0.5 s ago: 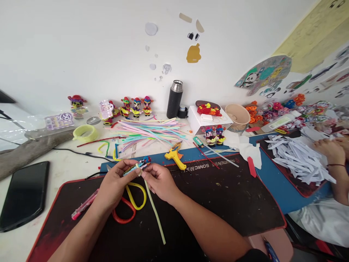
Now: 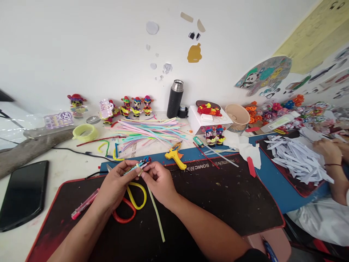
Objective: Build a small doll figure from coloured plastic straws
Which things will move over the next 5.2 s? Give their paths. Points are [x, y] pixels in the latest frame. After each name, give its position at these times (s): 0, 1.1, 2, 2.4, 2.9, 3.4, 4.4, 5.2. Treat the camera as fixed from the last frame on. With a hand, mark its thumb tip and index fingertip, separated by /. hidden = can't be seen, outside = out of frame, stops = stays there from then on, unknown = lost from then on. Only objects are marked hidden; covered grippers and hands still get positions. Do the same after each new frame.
small doll with light blue body: [139, 167] [139, 165] [143, 166] [143, 164] [146, 166] [147, 169] [147, 171] [139, 163]
pale yellow-green fuzzy straw: [155, 205] [155, 207] [155, 207] [154, 205] [147, 210] [151, 214] [152, 215] [157, 206]
left hand: [142, 167]/[137, 163] [142, 167]/[139, 165] [144, 170]/[142, 164] [144, 169]/[141, 162] [147, 170]/[143, 164] [145, 174]/[146, 167] [140, 172]/[145, 169] [139, 167]/[134, 162]
right hand: [141, 173]/[144, 172] [140, 173]/[141, 172] [146, 169]/[147, 171] [146, 167]/[148, 169] [148, 167]/[152, 169] [150, 172]/[157, 176] [147, 171]/[162, 181] [150, 167]/[147, 172]

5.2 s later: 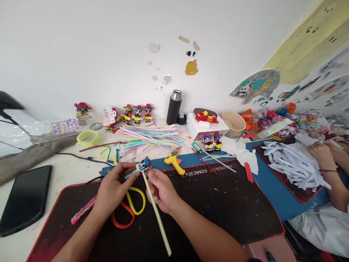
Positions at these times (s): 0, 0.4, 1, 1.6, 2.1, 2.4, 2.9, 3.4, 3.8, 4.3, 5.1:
small doll with light blue body: [140, 167] [140, 168] [138, 168] [140, 169] [141, 170] [143, 172] [144, 174] [141, 168] [141, 165] stops
pale yellow-green fuzzy straw: [156, 210] [148, 211] [147, 211] [151, 210] [153, 212] [154, 214] [158, 218] [146, 213] [146, 202] [146, 192] [147, 195]
left hand: [139, 171]/[135, 167] [139, 171]/[137, 168] [137, 170]/[135, 169] [140, 170]/[137, 170] [143, 172]/[140, 170] [143, 174]/[141, 170] [143, 176]/[144, 174] [141, 172]/[139, 167] [139, 171]/[135, 166] [142, 173]/[135, 168] [142, 172]/[138, 167]
right hand: [149, 171]/[147, 176] [140, 179]/[144, 182] [140, 180]/[145, 177] [141, 180]/[144, 175] [143, 176]/[143, 179] [142, 176]/[144, 179] [144, 179]/[147, 182] [142, 173]/[145, 175] [143, 168]/[146, 170] stops

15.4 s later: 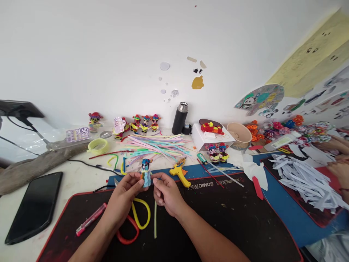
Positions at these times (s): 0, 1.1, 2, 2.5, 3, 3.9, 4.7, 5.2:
small doll with light blue body: [146, 173] [144, 173] [142, 175] [100, 159] [104, 159] [122, 166] [105, 158] [121, 160]
pale yellow-green fuzzy straw: [155, 203] [158, 195] [149, 208] [121, 179] [118, 158] [149, 187] [123, 154] [149, 171]
scissors with red and yellow handles: [131, 213] [131, 213] [131, 213] [125, 210] [127, 210] [146, 193] [147, 198] [146, 199]
left hand: [145, 179]/[141, 177] [141, 179]/[140, 174] [141, 182]/[138, 176] [104, 165]/[98, 164] [107, 166]/[102, 163] [121, 172]/[123, 168] [108, 165]/[105, 164] [121, 167]/[116, 166]
right hand: [153, 178]/[152, 180] [158, 174]/[156, 177] [149, 179]/[152, 182] [124, 223]/[129, 203] [130, 225]/[129, 215] [147, 193]/[149, 192] [147, 193]/[134, 197] [144, 193]/[132, 199]

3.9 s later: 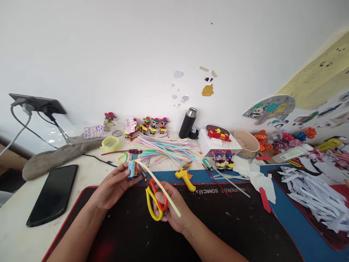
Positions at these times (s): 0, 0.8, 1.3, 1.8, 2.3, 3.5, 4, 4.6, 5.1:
small doll with light blue body: [133, 164] [119, 155] [132, 158] [140, 164] [145, 168] [148, 168] [140, 165] [137, 165] [148, 173]
pale yellow-green fuzzy straw: [160, 185] [138, 152] [160, 170] [165, 174] [169, 177] stops
scissors with red and yellow handles: [153, 191] [155, 197] [154, 198] [152, 191] [153, 188] [155, 191] [153, 190] [150, 199] [152, 201]
left hand: [132, 170]/[133, 166] [121, 161]/[118, 161] [132, 164]/[127, 163] [140, 170]/[135, 167] [146, 174]/[139, 171] [150, 176]/[143, 172] [139, 169]/[137, 166] [133, 171]/[134, 167] [145, 177]/[145, 173]
right hand: [155, 192]/[155, 191] [155, 191]/[142, 194] [152, 191]/[140, 196] [146, 183]/[141, 190] [147, 180]/[144, 188] [145, 181]/[146, 191] [146, 181]/[143, 192] [144, 201]/[146, 195] [152, 168]/[152, 171]

